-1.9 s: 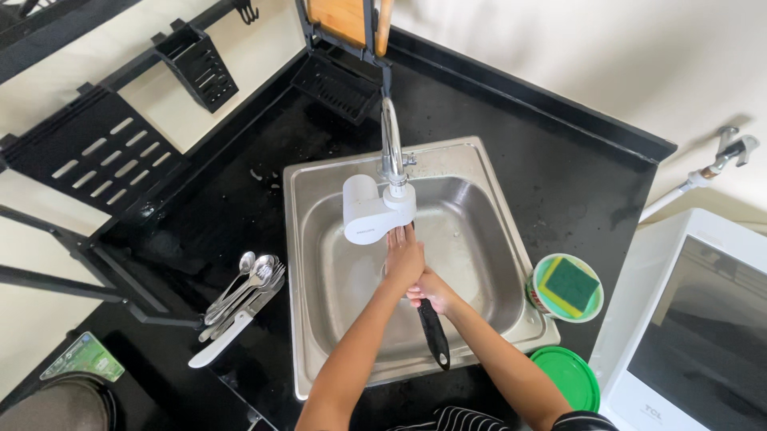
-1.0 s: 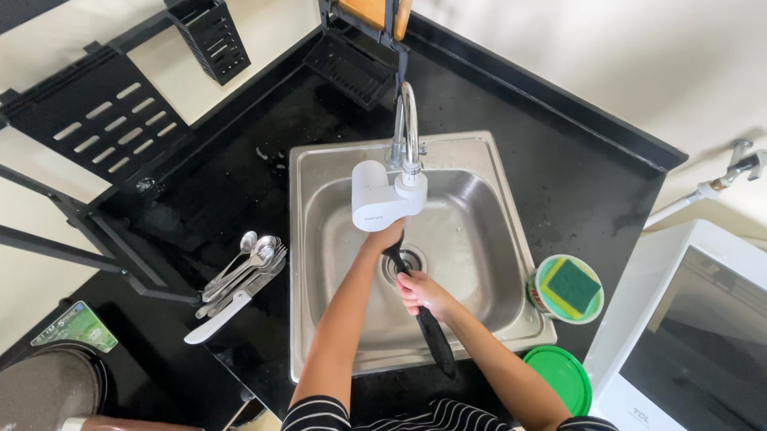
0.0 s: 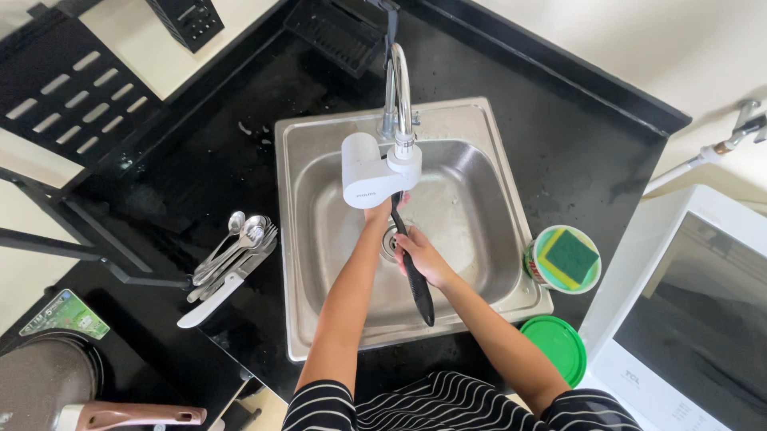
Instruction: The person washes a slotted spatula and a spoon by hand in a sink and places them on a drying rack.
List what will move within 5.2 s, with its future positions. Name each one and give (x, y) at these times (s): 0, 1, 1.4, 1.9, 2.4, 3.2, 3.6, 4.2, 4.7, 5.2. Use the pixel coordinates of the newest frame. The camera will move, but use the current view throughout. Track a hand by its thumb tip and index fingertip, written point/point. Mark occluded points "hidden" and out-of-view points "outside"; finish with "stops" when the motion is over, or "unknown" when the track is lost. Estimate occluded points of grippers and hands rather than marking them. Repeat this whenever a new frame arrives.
black plastic serving spoon: (406, 249) (417, 265) (406, 214) (412, 221) (405, 209) (408, 224) (403, 221) (412, 216) (408, 203) (388, 226)
left hand: (397, 189)/(400, 164) (386, 186)/(375, 182) (418, 221)/(422, 232) (416, 209)/(421, 214) (387, 176)/(400, 190) (403, 169)/(410, 178) (350, 189)/(373, 184) (362, 175)/(394, 170) (360, 166)/(376, 157) (395, 248)/(387, 233)
right hand: (394, 238)/(394, 244) (404, 256)/(401, 255) (386, 222)/(402, 200) (403, 207)/(401, 229) (401, 199)/(405, 214) (392, 225)/(401, 227) (387, 230)/(397, 224) (396, 222)/(406, 217) (389, 208)/(401, 203) (388, 236)/(382, 225)

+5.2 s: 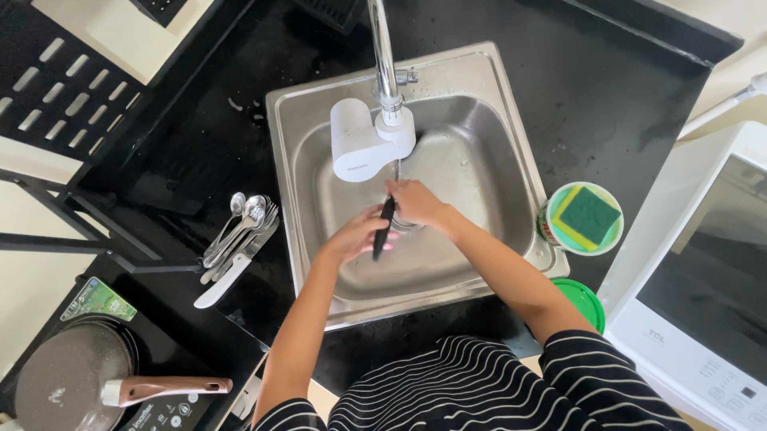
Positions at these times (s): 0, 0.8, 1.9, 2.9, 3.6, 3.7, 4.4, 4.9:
black plastic serving spoon: (391, 201) (374, 222) (422, 159) (451, 170) (428, 178) (422, 170) (385, 127) outside
left hand: (397, 224)/(391, 207) (368, 247)/(370, 261) (418, 194)/(418, 172) (445, 198)/(443, 184) (438, 205)/(434, 203) (440, 195)/(437, 189) (382, 132)/(375, 127) outside
right hand: (391, 212)/(384, 200) (405, 206)/(382, 173) (459, 104)/(459, 96) (483, 136)/(478, 130) (459, 187)/(472, 156) (446, 193)/(462, 155) (434, 165)/(440, 141) outside

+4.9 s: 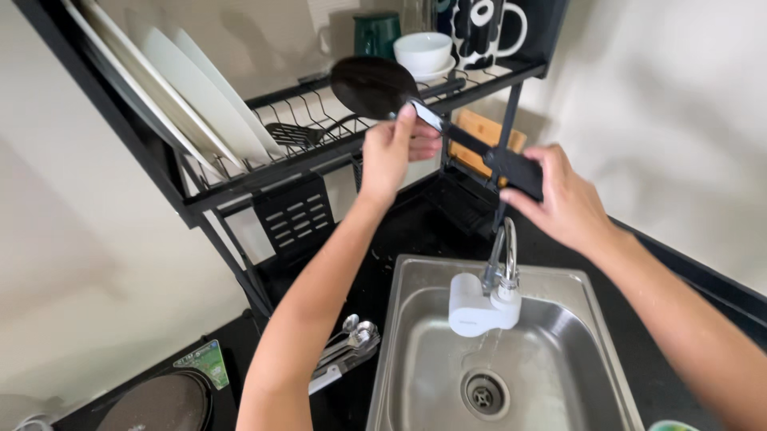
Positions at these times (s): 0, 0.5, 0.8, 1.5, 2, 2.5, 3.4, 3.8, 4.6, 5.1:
black plastic serving spoon: (441, 126) (370, 77) (366, 104) (363, 110) hidden hidden hidden hidden hidden hidden
metal fork: hidden hidden hidden hidden hidden hidden (465, 344) (488, 354) stops
left hand: (409, 115)/(429, 137) (328, 104)/(313, 109) (336, 130)/(326, 119) (311, 128)/(320, 132) (404, 221)/(407, 223) (350, 342)/(347, 331) (469, 348)/(465, 345) (494, 353)/(497, 353) (490, 347)/(497, 351) (493, 348)/(502, 361)
right hand: (509, 197)/(529, 160) (445, 95)/(438, 68) (425, 104)/(413, 83) (425, 124)/(410, 89) (456, 205)/(462, 188) (464, 397)/(456, 389) (487, 356)/(487, 346) (485, 325)/(475, 336) (482, 317)/(473, 333) (489, 314)/(480, 330)

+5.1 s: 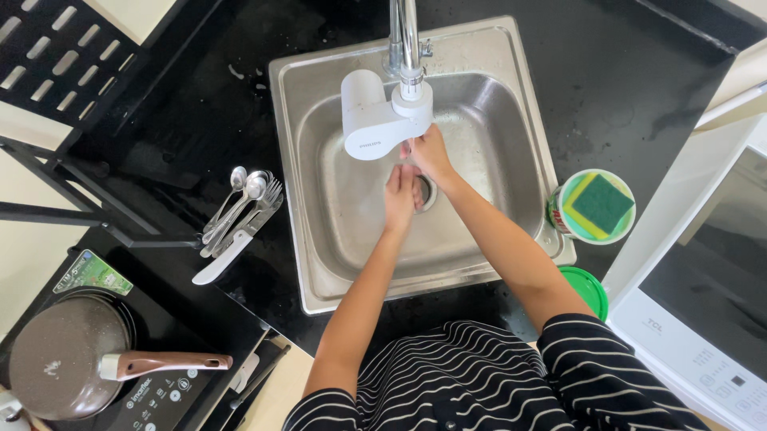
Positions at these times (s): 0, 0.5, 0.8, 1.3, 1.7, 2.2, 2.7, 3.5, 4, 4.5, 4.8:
left hand: (410, 161)/(422, 172) (409, 154)/(426, 161) (419, 166)/(427, 167) (397, 148)/(411, 158) (420, 152)/(423, 152) (415, 162)/(421, 156) (414, 160)/(420, 155) (411, 167)/(417, 161) (409, 168)/(416, 162) (410, 171)/(415, 164) (398, 167)/(410, 172)
right hand: (398, 122)/(392, 145) (393, 129)/(391, 131) (397, 147)/(389, 159) (385, 130)/(382, 140) (413, 32)/(422, 19) (410, 21)/(419, 39) (417, 39)/(408, 26) (419, 36)/(407, 25) (419, 38)/(408, 25) (415, 35)/(419, 11) (391, 128)/(393, 130)

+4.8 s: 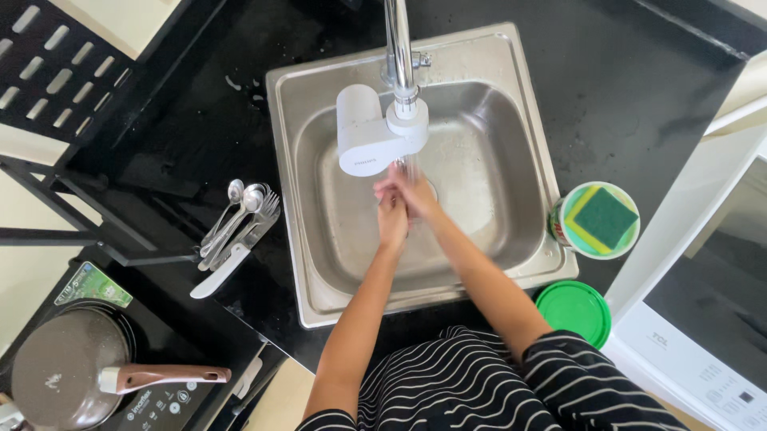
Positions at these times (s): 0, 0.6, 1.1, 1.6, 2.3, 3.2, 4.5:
left hand: (400, 188)/(411, 193) (417, 196)/(425, 189) (420, 197)/(438, 222) (420, 189)/(436, 204) (422, 200)/(429, 223) (409, 193)/(410, 214) (411, 190)/(424, 206)
right hand: (392, 149)/(395, 150) (404, 152)/(388, 171) (395, 155)/(389, 181) (409, 148)/(396, 171) (423, 143)/(409, 167) (399, 148)/(395, 170) (400, 156)/(395, 169)

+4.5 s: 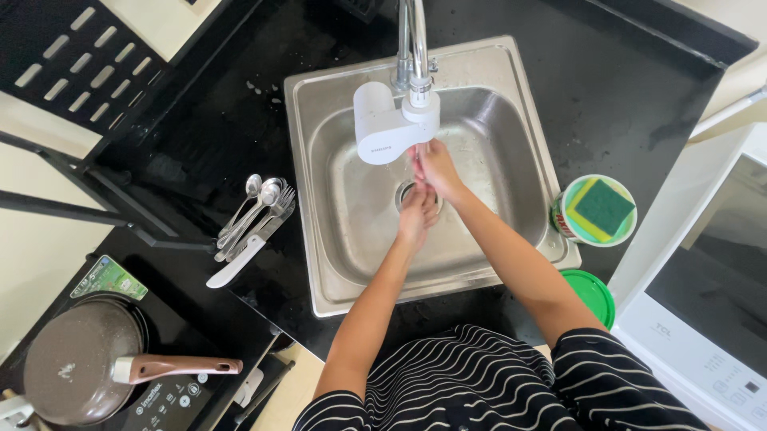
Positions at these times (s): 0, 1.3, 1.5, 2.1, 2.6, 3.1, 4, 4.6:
metal fork: (423, 174) (423, 173) (425, 173) (413, 173) (409, 172) (419, 169) (396, 198) outside
left hand: (422, 176)/(434, 191) (418, 186)/(430, 203) (419, 181)/(432, 196) (416, 170)/(425, 172) (414, 162)/(424, 179) (421, 165)/(438, 183) (402, 183)/(412, 188) (245, 14)/outside
right hand: (412, 142)/(407, 156) (401, 145)/(399, 168) (419, 147)/(408, 154) (402, 153)/(403, 155) (402, 154)/(399, 148) (410, 139)/(411, 141) (409, 192)/(393, 194) outside

